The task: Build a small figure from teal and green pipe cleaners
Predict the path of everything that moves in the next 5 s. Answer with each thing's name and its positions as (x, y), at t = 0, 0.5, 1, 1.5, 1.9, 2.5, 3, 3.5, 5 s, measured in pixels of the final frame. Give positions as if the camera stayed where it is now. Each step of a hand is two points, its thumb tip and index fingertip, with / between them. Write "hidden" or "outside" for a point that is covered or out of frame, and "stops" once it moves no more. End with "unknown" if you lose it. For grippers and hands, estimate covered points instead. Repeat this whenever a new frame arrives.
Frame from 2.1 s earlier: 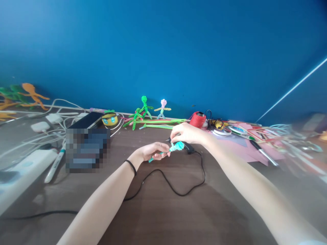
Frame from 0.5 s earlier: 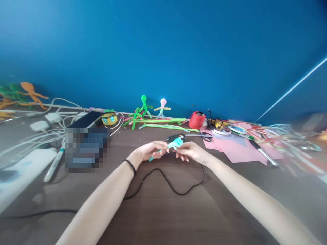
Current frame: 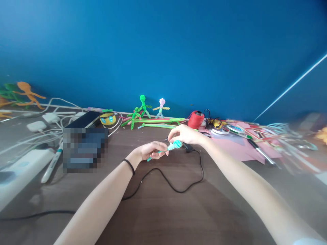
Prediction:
left hand: (166, 151)/(167, 155) (168, 152)/(168, 156) (168, 151)/(168, 154) (168, 149)/(166, 150) (166, 146)/(166, 148) (166, 146)/(166, 147) (166, 146)/(166, 148) (166, 151)/(167, 154) (169, 146)/(168, 148)
right hand: (172, 142)/(169, 142) (172, 139)/(168, 141) (171, 142)/(168, 142) (172, 150)/(170, 153) (174, 149)/(176, 151) (173, 152)/(176, 153) (176, 150)/(179, 151) (171, 150)/(173, 148) (173, 145)/(172, 147)

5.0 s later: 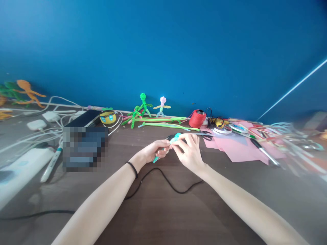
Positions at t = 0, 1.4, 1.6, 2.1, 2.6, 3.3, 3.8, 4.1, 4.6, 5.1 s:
teal pipe cleaner figure: (168, 146) (173, 142) (174, 143) (175, 144) (174, 145) (174, 146) (174, 148) (173, 151) (173, 152) (173, 148)
left hand: (170, 146)/(168, 148) (177, 142)/(174, 146) (178, 142)/(176, 147) (178, 143)/(176, 148) (178, 141)/(176, 147) (178, 141)/(176, 147) (177, 141)/(177, 149) (177, 143)/(180, 149) (179, 146)/(178, 149) (182, 144)/(177, 146)
right hand: (173, 145)/(173, 147) (177, 139)/(177, 142) (178, 139)/(179, 143) (178, 140)/(178, 146) (176, 141)/(175, 144) (179, 140)/(175, 139) (180, 141)/(177, 142) (181, 143)/(178, 144) (180, 143)/(176, 145) (179, 140)/(179, 143)

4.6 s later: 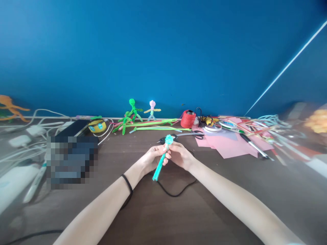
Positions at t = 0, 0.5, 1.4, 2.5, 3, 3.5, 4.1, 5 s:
teal pipe cleaner figure: (163, 157) (163, 152) (168, 143) (171, 143) (170, 144) (166, 149) stops
right hand: (169, 146)/(165, 148) (168, 144)/(168, 147) (167, 141)/(170, 144) (168, 142)/(174, 149) (167, 143)/(172, 150) (170, 140)/(173, 147) (169, 143)/(164, 146) (169, 146)/(166, 147)

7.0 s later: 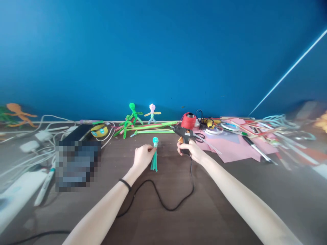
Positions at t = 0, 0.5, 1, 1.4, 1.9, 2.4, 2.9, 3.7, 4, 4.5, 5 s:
black hot glue gun: (184, 135) (189, 133) (190, 131) (190, 130) (186, 131) (178, 138) stops
long light green pipe cleaner: hidden hidden hidden (146, 117) (133, 96) (142, 125) (146, 130) (145, 134) (143, 133) (146, 135) (154, 139)
black-handled scissors: (198, 137) (198, 137) (198, 137) (198, 137) (198, 137) (198, 137) (198, 137) (199, 136) (198, 135) (177, 140) (171, 143)
left hand: (155, 148)/(154, 154) (159, 146)/(158, 151) (151, 128)/(152, 126) (149, 117)/(150, 118) (138, 95)/(141, 94) (151, 123)/(154, 122) (151, 128)/(153, 133) (150, 134)/(152, 140) (149, 131)/(150, 136) (151, 134)/(153, 138) (159, 138)/(160, 143)
right hand: (179, 147)/(180, 143) (181, 143)/(182, 141) (181, 142)/(183, 139) (180, 141)/(182, 139) (180, 135)/(179, 138) (175, 140)/(175, 148) (181, 140)/(182, 146) (207, 139)/(203, 141) (204, 138)/(195, 137) (175, 147)/(174, 143) (168, 150)/(167, 147)

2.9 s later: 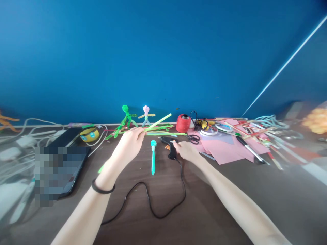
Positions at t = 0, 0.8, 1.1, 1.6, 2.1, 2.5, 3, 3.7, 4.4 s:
long light green pipe cleaner: (138, 134) (138, 139) (135, 138) (139, 140) (147, 144) (148, 145) (148, 146) (143, 154) (143, 158)
black-handled scissors: (191, 138) (194, 138) (193, 138) (172, 144) (165, 148) stops
left hand: (143, 132)/(146, 138) (143, 138)/(146, 144) (142, 136)/(143, 140) (144, 138)/(146, 142) (153, 143)/(153, 148) (155, 144)/(154, 149) (152, 145)/(155, 148) (157, 144)/(157, 149) (159, 147)/(159, 152)
right hand: (176, 143)/(177, 150) (202, 142)/(198, 143) (199, 141)/(190, 140) (170, 151)/(168, 147) (162, 155)/(161, 151) (160, 156)/(162, 153) (160, 153)/(162, 153) (160, 155)/(162, 155) (166, 162)/(167, 159)

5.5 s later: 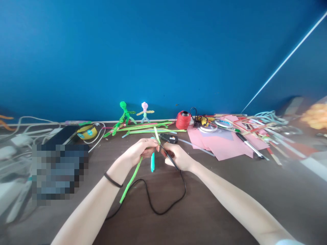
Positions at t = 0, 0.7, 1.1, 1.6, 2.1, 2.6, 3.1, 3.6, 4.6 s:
long light green pipe cleaner: (142, 157) (140, 157) (141, 159) (138, 163) (137, 163) (121, 145) (114, 141) stops
short light green pipe cleaner piece: hidden hidden hidden hidden (162, 154) (175, 173) (175, 173) (175, 173) (161, 155)
black-handled scissors: (163, 148) (164, 148) (164, 148) (164, 148) (165, 149) (172, 140) (186, 139) (193, 143) (196, 145)
left hand: (158, 146)/(157, 151) (159, 146)/(156, 153) (159, 146)/(157, 151) (160, 145)/(158, 151) (158, 145)/(157, 151) (142, 136)/(145, 140) (130, 141)/(138, 139) (177, 166)/(176, 162) (154, 159)/(159, 160)
right hand: (168, 161)/(168, 158) (163, 161)/(168, 158) (167, 160)/(167, 159) (162, 159)/(167, 159) (162, 158)/(166, 159) (167, 148)/(168, 146) (182, 141)/(184, 133) (190, 146)/(191, 137) (198, 150)/(196, 140)

